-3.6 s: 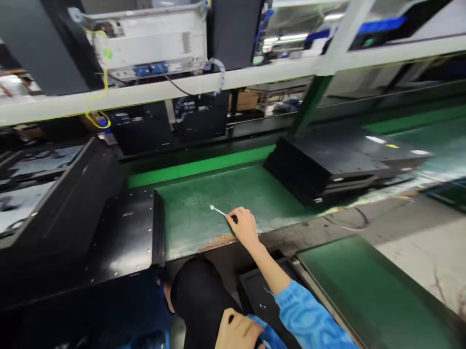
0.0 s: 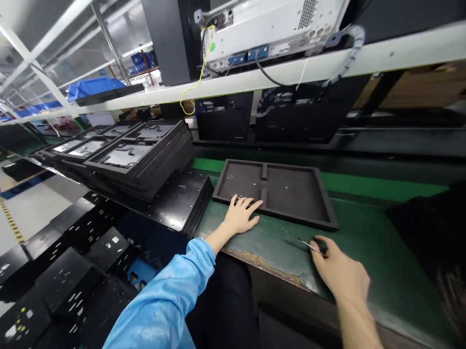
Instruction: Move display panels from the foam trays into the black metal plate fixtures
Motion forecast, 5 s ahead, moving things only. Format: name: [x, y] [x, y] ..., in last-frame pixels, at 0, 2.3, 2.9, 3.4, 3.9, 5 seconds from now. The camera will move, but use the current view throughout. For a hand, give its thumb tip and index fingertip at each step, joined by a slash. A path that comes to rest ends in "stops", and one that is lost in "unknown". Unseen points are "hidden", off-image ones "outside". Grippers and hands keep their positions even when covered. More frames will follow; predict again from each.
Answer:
thin metal pry tool: [312, 247] [280, 323] [294, 322] [293, 317] [299, 317] hidden
black metal plate fixture: [178, 199] [254, 256] [253, 253] [254, 253] [254, 251] [259, 245]
left hand: [259, 218]/[261, 202] [273, 255]/[267, 229] [283, 251]/[281, 230] [285, 254]/[282, 231] [285, 256]/[282, 233] [260, 251]/[258, 244]
right hand: [313, 243]/[317, 240] [279, 330]/[272, 325] [288, 320]/[283, 311] [288, 314]/[280, 310] [303, 325]/[302, 318] [253, 274]/[261, 259]

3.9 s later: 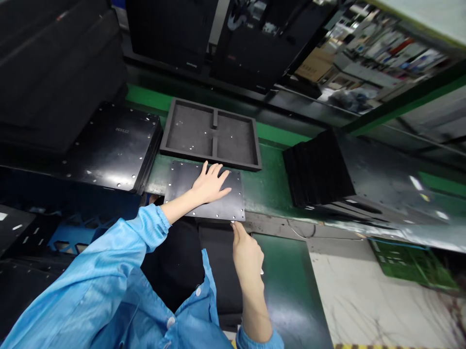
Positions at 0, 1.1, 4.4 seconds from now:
thin metal pry tool: [234, 226] hidden [233, 102]
black metal plate fixture: [205, 192] [214, 185] [213, 194]
left hand: [230, 191]/[229, 173] [217, 193]/[214, 187] [206, 217]/[209, 187]
right hand: [237, 230]/[234, 225] [206, 210]/[212, 196] [220, 102]/[220, 107]

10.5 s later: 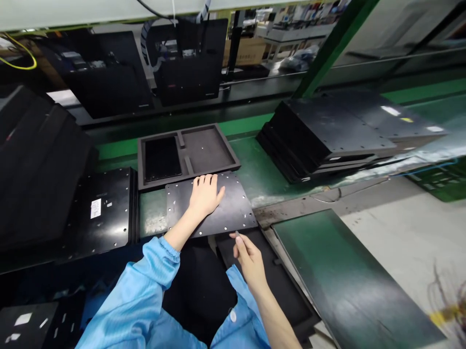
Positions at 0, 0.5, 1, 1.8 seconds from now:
left hand: [223, 187]/[217, 177] [222, 187]/[216, 176] [218, 238]/[221, 209] [207, 213]/[215, 204]
right hand: [237, 236]/[230, 235] [237, 233]/[232, 238] [240, 233]/[236, 234] [213, 222]/[209, 212]

